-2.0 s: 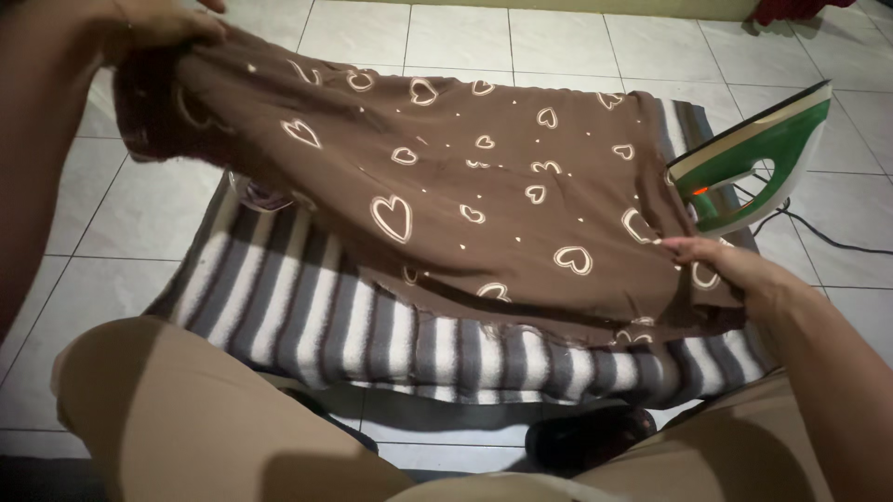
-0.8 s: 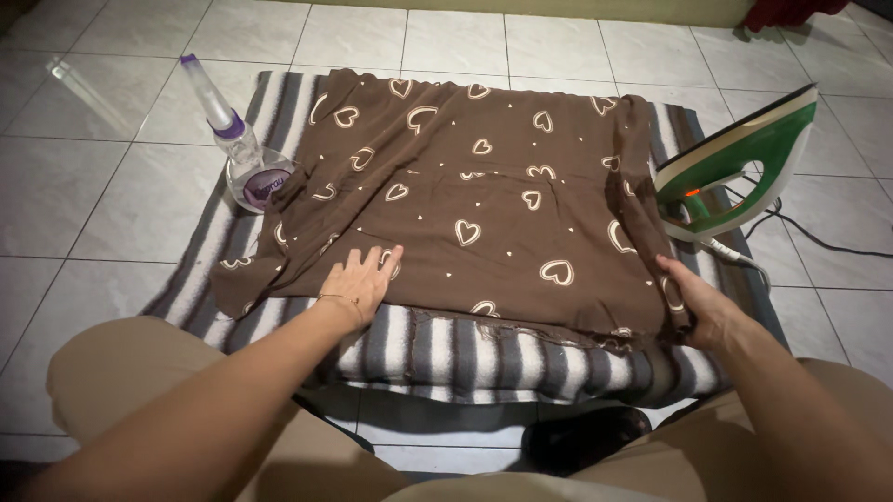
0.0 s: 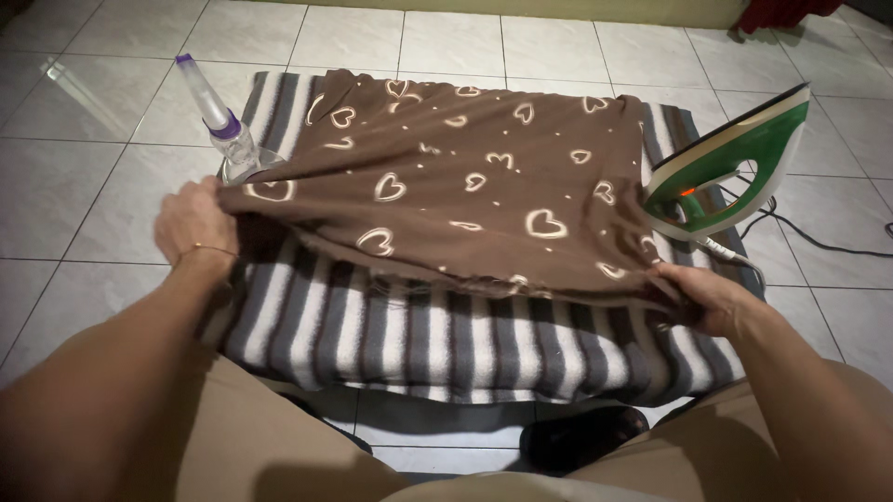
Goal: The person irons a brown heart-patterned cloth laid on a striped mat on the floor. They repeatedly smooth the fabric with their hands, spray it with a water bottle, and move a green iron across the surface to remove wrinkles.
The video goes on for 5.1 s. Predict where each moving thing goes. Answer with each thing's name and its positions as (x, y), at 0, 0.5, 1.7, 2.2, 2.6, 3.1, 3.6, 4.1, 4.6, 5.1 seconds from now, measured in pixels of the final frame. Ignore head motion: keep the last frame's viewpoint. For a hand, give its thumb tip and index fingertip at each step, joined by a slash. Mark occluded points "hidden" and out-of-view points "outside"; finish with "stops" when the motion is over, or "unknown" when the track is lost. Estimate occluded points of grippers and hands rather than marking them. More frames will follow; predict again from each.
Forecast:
clear spray bottle with purple label: (240, 153) (240, 153) (240, 153) (268, 141) (383, 233) (377, 299) (288, 164) (266, 113) stops
green and white iron: (728, 167) (728, 167) (739, 170) (741, 170) (742, 168) (741, 166) (722, 209) (613, 253) (569, 192) (562, 273)
left hand: (219, 210)/(224, 192) (191, 192)/(203, 177) (259, 130)/(180, 113) (222, 45)/(215, 63) (405, 120)/(407, 125) (448, 210)/(443, 225) (295, 91)/(256, 74) (263, 75)/(192, 18) (266, 83)/(208, 40) (263, 82)/(211, 53)
right hand: (653, 270)/(647, 282) (683, 329)/(693, 344) (725, 214)/(729, 213) (722, 214)/(725, 218) (722, 213)/(728, 214) (728, 207)/(732, 211) (717, 187)/(730, 186) (600, 239)/(623, 227) (566, 191)/(572, 182) (568, 290)/(561, 285)

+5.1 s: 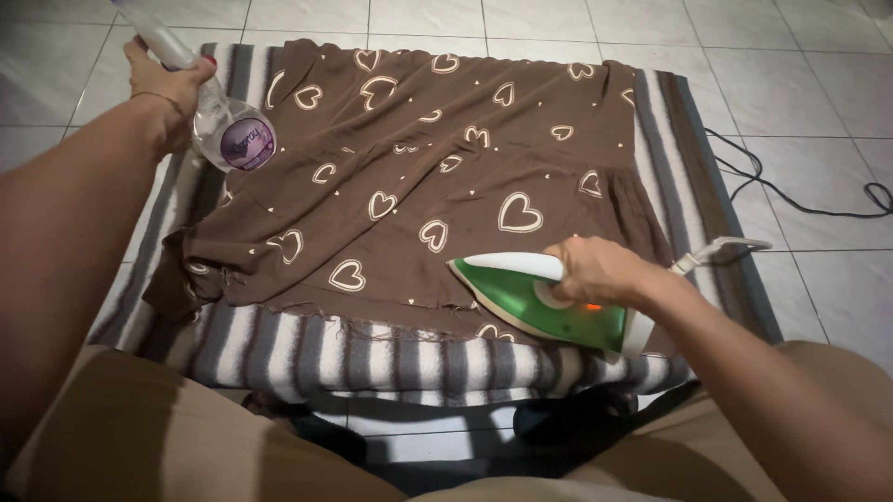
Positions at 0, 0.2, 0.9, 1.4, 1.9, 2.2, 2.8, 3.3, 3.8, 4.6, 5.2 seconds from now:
green and white iron: (555, 298) (601, 290) (649, 232) (666, 272) (685, 271) (692, 257) (681, 310) (712, 292) (691, 312) (685, 325) (624, 255)
left hand: (213, 68)/(149, 36) (208, 74)/(151, 38) (201, 67)/(125, 12) (238, 128)/(169, 87) (390, 307)/(362, 299) (381, 297)/(330, 317) (329, 258)/(334, 262) (304, 256)/(313, 262) (304, 262)/(314, 273) (304, 261)/(313, 270) (301, 259)/(303, 267)
right hand: (560, 291)/(552, 285) (609, 276)/(609, 261) (654, 216)/(681, 206) (673, 257)/(690, 264) (687, 256)/(715, 248) (699, 242)/(700, 227) (702, 304)/(677, 285) (726, 284)/(716, 271) (706, 288)/(690, 287) (685, 315)/(676, 286) (623, 243)/(627, 211)

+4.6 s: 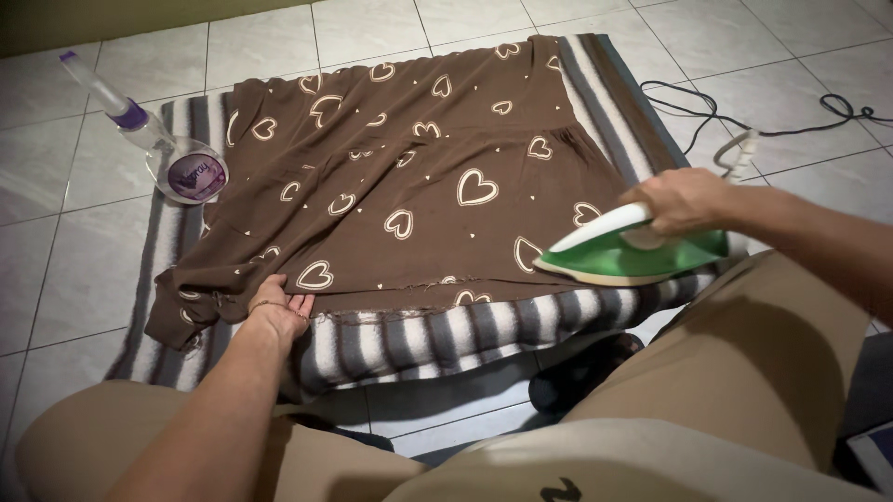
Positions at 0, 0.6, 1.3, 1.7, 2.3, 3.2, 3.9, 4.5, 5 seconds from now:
green and white iron: (635, 248) (564, 196) (564, 232) (500, 247) (516, 167) (469, 258) (600, 206) (609, 197) (612, 155)
left hand: (281, 273)/(293, 282) (277, 272)/(284, 281) (272, 273)/(272, 277) (262, 281)/(251, 280) (259, 285)/(254, 290) (259, 296)/(242, 315) (364, 286)/(357, 258) (407, 286)/(402, 276) (435, 307)/(453, 284)
right hand: (631, 238)/(622, 215) (560, 185)/(557, 155) (555, 224)/(553, 210) (490, 235)/(493, 213) (515, 147)/(520, 133) (473, 239)/(460, 226) (594, 191)/(606, 173) (610, 183)/(613, 169) (611, 146)/(623, 134)

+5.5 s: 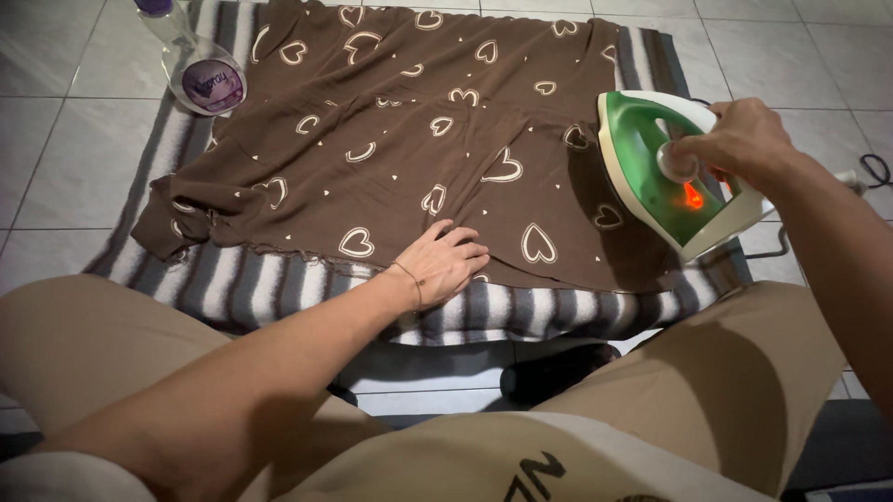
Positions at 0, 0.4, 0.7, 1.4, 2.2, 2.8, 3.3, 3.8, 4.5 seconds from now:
green and white iron: (674, 170) (641, 166) (563, 170) (481, 151) (447, 217) (497, 165) (417, 238) (440, 210) (426, 237)
left hand: (465, 278)/(483, 260) (514, 306)/(532, 288) (484, 285)/(501, 270) (359, 257)/(364, 232) (253, 231)/(231, 198) (253, 236)/(231, 199) (258, 236)/(226, 201) stops
right hand: (676, 158)/(696, 147) (641, 152)/(655, 139) (556, 153)/(562, 127) (455, 134)/(458, 105) (445, 197)/(441, 175) (492, 147)/(498, 138) (365, 219)/(404, 203) (400, 180)/(438, 170) (402, 212)/(411, 196)

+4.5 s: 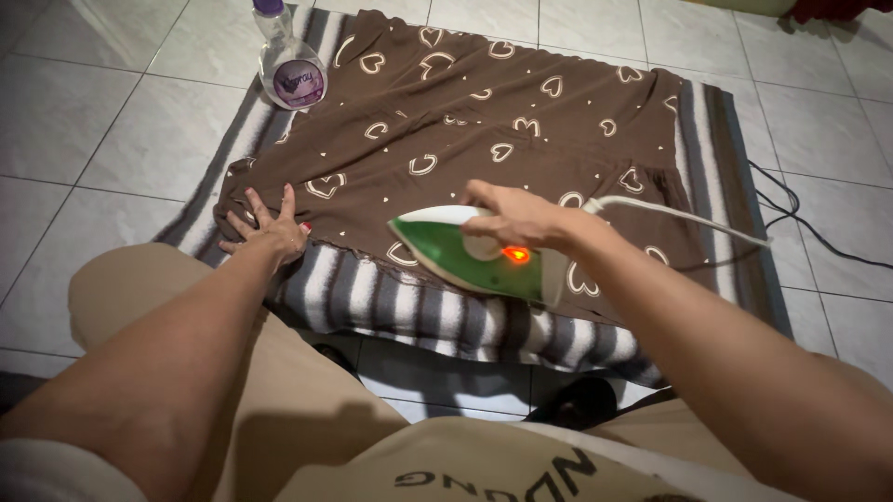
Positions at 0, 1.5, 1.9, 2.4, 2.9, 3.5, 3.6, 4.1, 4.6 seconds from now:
green and white iron: (481, 252) (536, 237) (535, 182) (600, 173) (562, 157) (501, 234) (503, 228) (556, 182) (561, 239)
right hand: (465, 225)/(472, 211) (524, 184)/(542, 183) (520, 145)/(530, 123) (592, 141)/(595, 122) (549, 122)/(552, 106) (475, 195)/(481, 168) (485, 190)/(492, 164) (546, 141)/(558, 120) (550, 194)/(551, 176)

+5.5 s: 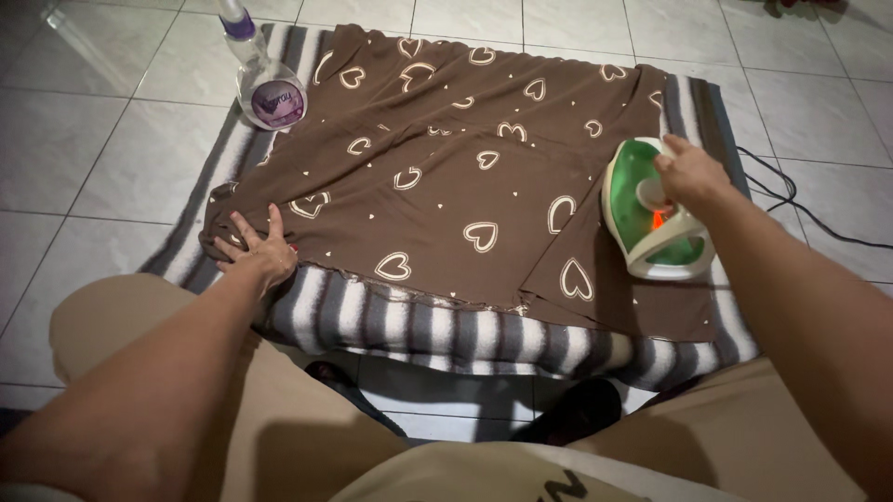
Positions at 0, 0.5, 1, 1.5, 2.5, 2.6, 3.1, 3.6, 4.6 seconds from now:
green and white iron: (652, 209) (658, 239) (731, 265) (785, 121) (781, 152) stops
left hand: (295, 245)/(273, 207) (296, 245)/(275, 207) (295, 245)/(271, 202) (292, 244)/(269, 206) (292, 243)/(274, 202) (291, 242)/(272, 201) (291, 241)/(272, 204) (332, 259)/(320, 210) (351, 245)/(363, 227)
right hand: (660, 161)/(672, 140) (665, 189)/(680, 168) (719, 218)/(737, 221) (790, 151)/(816, 148) (686, 272)/(696, 277) (647, 299)/(681, 302) (690, 311)/(703, 313) (660, 289)/(718, 294) (692, 268)/(673, 281)

